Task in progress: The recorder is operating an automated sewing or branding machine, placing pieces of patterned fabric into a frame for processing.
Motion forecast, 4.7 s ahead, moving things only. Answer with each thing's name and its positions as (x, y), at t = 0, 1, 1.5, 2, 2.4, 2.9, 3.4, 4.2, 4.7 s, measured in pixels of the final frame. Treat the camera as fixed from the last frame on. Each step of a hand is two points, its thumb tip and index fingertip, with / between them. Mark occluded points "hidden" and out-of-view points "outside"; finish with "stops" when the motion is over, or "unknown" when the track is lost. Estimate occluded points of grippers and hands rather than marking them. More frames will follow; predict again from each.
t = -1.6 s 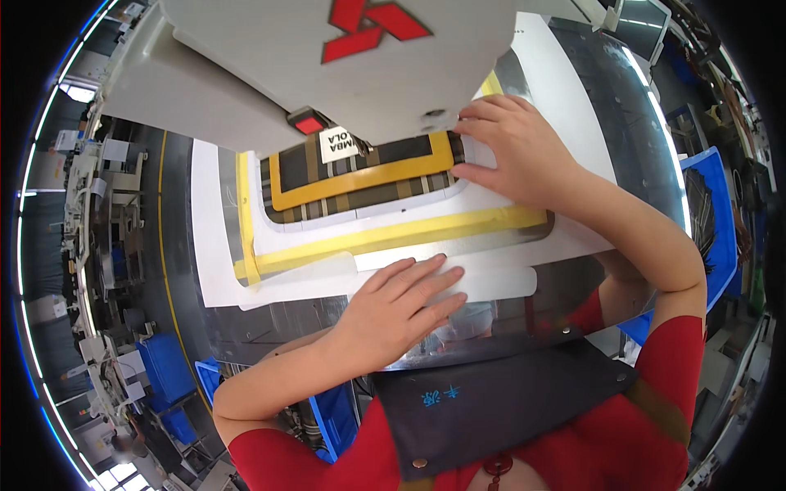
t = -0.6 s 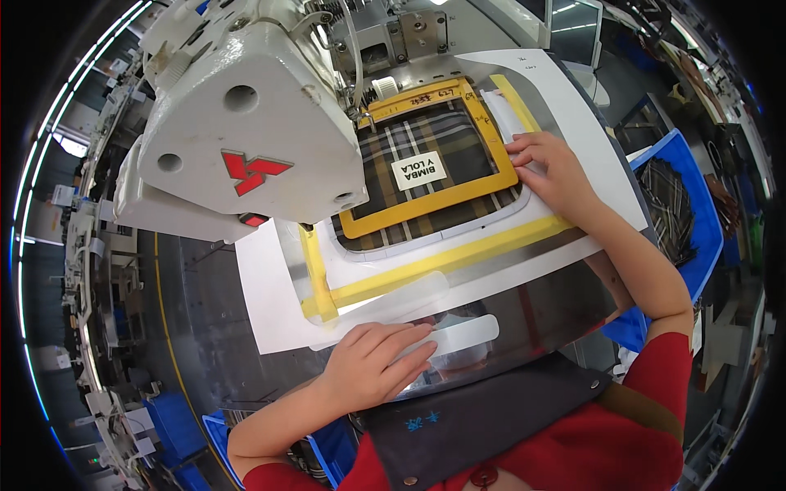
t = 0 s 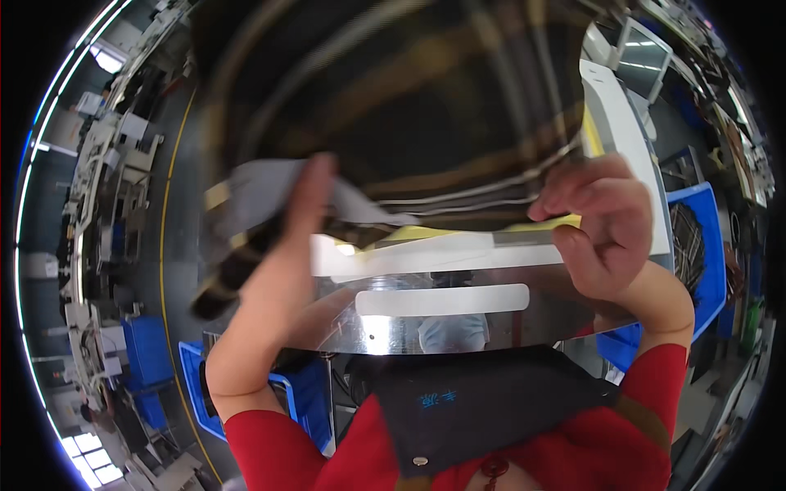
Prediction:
plaid fabric panel with sewn labelled pocket: (399, 117) (215, 403) stops
translucent white backing strip: (411, 255) (430, 271) (485, 221) (452, 161) (480, 153) (488, 151) (486, 150) (479, 154) (479, 154)
left hand: (304, 184)/(265, 145) (404, 286)/(404, 211) (461, 228)/(453, 223) (452, 228)/(448, 173) (449, 231)/(447, 171) (451, 228)/(443, 166) (452, 234)/(460, 180) (463, 238)/(478, 209) (227, 320)/(217, 312)
right hand: (528, 231)/(543, 202) (498, 253)/(485, 248) (498, 231)/(498, 204) (459, 166)/(472, 162) (519, 157)/(536, 157) (528, 160)/(553, 150) (536, 153)/(542, 149) (529, 176)/(523, 156) (519, 242)/(512, 224)

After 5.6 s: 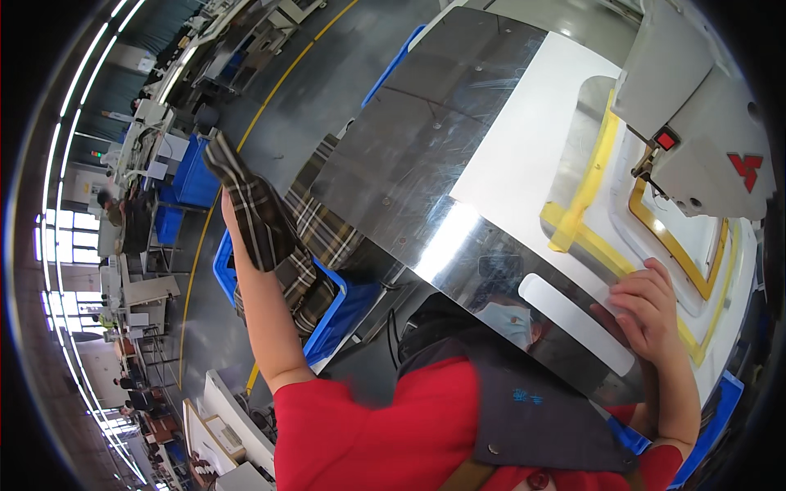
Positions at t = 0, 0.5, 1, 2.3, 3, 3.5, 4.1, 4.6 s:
plain plaid fabric panel: (255, 211) (475, 206) (502, 187) (634, 238) (673, 228) (659, 220) (645, 217) (618, 179)
left hand: (232, 171)/(249, 160) (506, 151)/(500, 137) (541, 116)/(527, 113) (582, 151)/(593, 133) (565, 212)/(582, 191) (578, 271)/(613, 234) (577, 269)/(607, 244) (569, 246)/(594, 228)
right hand: (614, 314)/(617, 300) (602, 309)/(603, 295) (565, 231)/(550, 204) (708, 236)/(711, 230) (668, 328)/(682, 311) (646, 330)/(671, 300) (650, 327)/(672, 307) (654, 319)/(673, 300)

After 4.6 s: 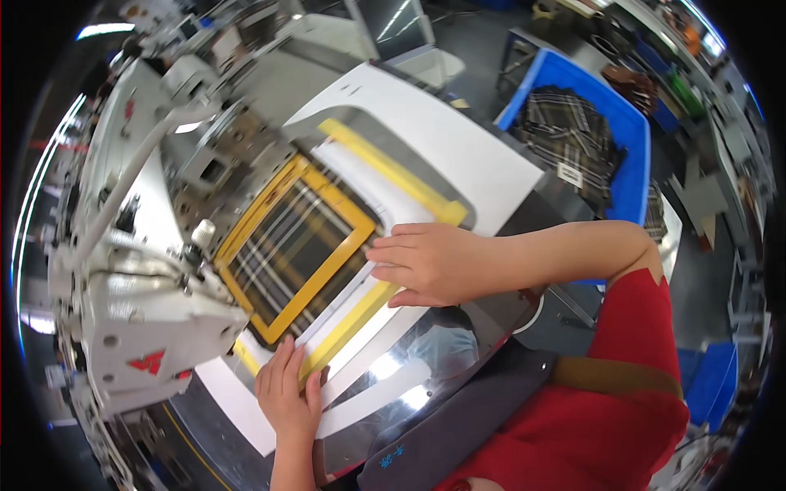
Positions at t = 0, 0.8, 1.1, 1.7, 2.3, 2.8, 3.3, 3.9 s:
plain plaid fabric panel: (295, 252) (331, 309) stops
plaid pocket piece with white label: (559, 129) (553, 122) (421, 145) (289, 257) (286, 256) stops
left hand: (315, 371)/(301, 348) (309, 367)/(298, 346) (319, 362)/(307, 342) (246, 308)/(241, 289) (257, 290)/(241, 264) (267, 300)/(252, 276) (269, 310)/(261, 285) (264, 311)/(263, 286)
right hand: (397, 288)/(381, 257) (564, 116)/(567, 104) (488, 102)/(481, 85) (259, 236)/(260, 229) (288, 284)/(286, 276) (314, 326)/(288, 316) (315, 327)/(288, 314) (315, 316)/(294, 309)

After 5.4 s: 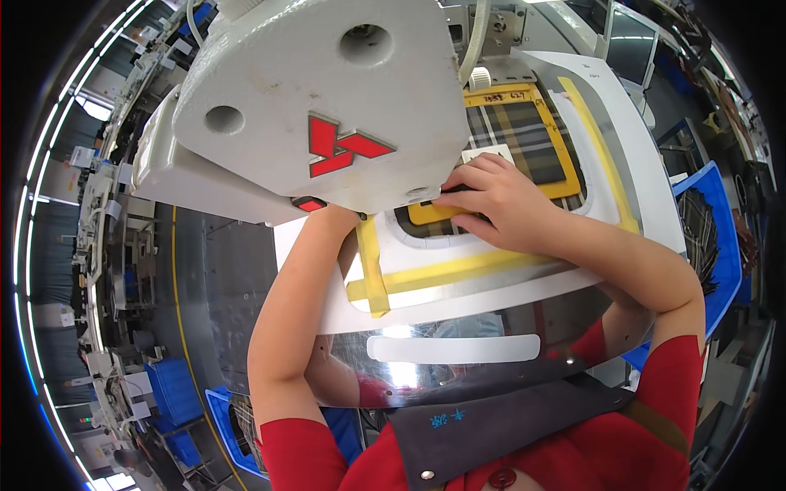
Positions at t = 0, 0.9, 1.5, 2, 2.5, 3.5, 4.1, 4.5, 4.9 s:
plaid pocket piece with white label: (489, 150) (466, 175) (485, 135) (495, 138) (490, 137) (504, 146) (513, 157) (511, 163) (513, 152)
left hand: (381, 147)/(397, 131) (367, 174)/(370, 154) (365, 210)/(361, 181) (426, 233)/(432, 181) (423, 232)/(432, 187) (451, 224)/(444, 179) (498, 214)/(492, 166) (500, 210)/(494, 162) (508, 213)/(508, 160)
right hand: (456, 221)/(441, 205) (443, 191)/(424, 161) (522, 185)/(514, 142) (541, 174)/(537, 138) (544, 177)/(539, 139) (535, 191)/(528, 146) (520, 203)/(514, 157) (517, 208)/(509, 163) (552, 249)/(538, 219)

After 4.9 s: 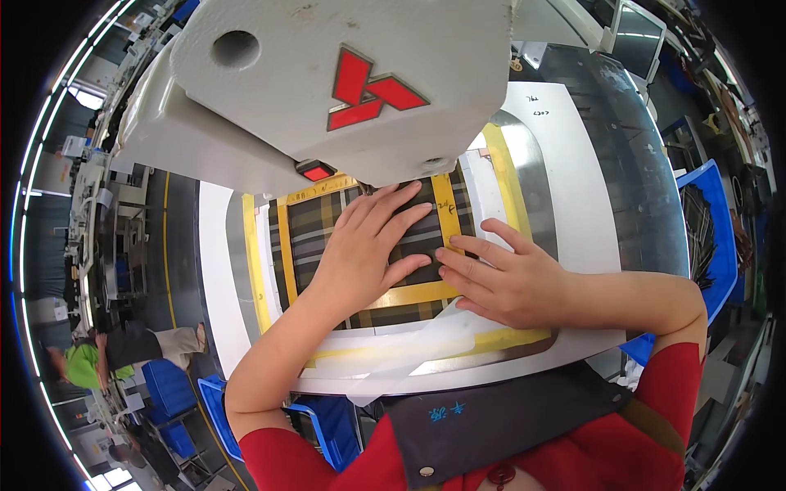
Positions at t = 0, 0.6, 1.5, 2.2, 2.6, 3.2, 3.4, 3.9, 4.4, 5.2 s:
plain plaid fabric panel: (387, 313) (387, 313) (387, 313) (387, 313) (387, 313) (387, 313) (387, 313) (387, 313) (573, 187) (172, 385)
plaid pocket piece with white label: (365, 243) (364, 240) (347, 212) (367, 197) (341, 190) (351, 194) (351, 194) (351, 194) (626, 151) (165, 374)
translucent white backing strip: (411, 351) (411, 351) (411, 351) (411, 351) (402, 276) (395, 302) (404, 306) (468, 312) (483, 312) (487, 284)
left hand: (421, 260)/(423, 206) (418, 286)/(431, 256) (411, 269)/(419, 232) (410, 231)/(397, 190) (418, 273)/(408, 203) (414, 332)/(448, 309) (418, 350)/(448, 323) (393, 346)/(410, 324) (399, 326)/(414, 303) (177, 423)/(158, 414)
right hand: (462, 302)/(450, 271) (463, 305)/(449, 272) (459, 261)/(442, 232) (460, 211)/(450, 185) (466, 219)/(450, 189) (465, 203)/(458, 161) (486, 201)/(476, 158) (560, 193)/(549, 149) (657, 112)/(651, 107) (524, 295)/(517, 291)

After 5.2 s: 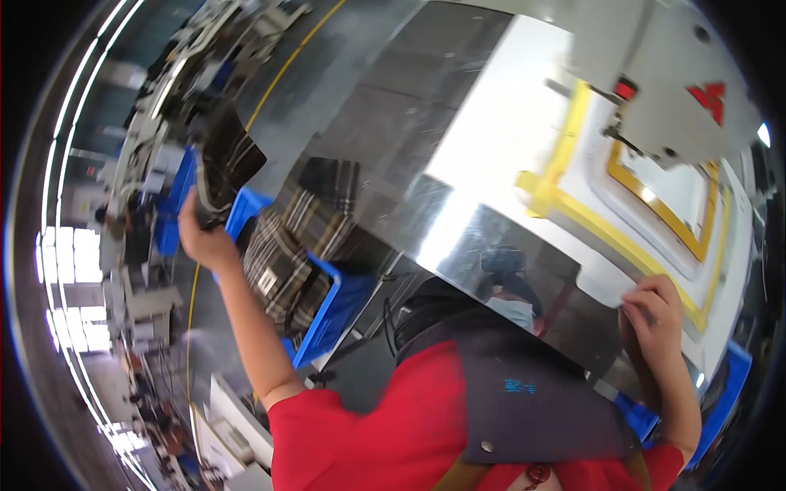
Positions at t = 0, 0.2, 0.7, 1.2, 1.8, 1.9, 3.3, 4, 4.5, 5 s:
plain plaid fabric panel: (224, 178) (271, 260) (282, 251) stops
plaid pocket piece with white label: (227, 162) (269, 249) (266, 255) stops
translucent white backing strip: (608, 280) (604, 273) (592, 268) (621, 231) (629, 182) (636, 184) (673, 196) (680, 198) (660, 185) (660, 185)
left hand: (206, 213)/(194, 192) (251, 269)/(245, 251) (575, 317)/(618, 223) (608, 233)/(594, 230) (588, 236)/(615, 193) (587, 236)/(616, 194) (592, 233)/(622, 198) (597, 255)/(617, 240) (606, 234)/(631, 222) (342, 213)/(332, 195)
right hand: (626, 307)/(628, 299) (633, 301)/(634, 295) (615, 309)/(610, 299) (629, 241)/(627, 231) (631, 193)/(637, 198) (641, 202)/(648, 208) (694, 212)/(695, 212) (604, 202)/(600, 172) (650, 281)/(657, 250) (585, 315)/(580, 303)

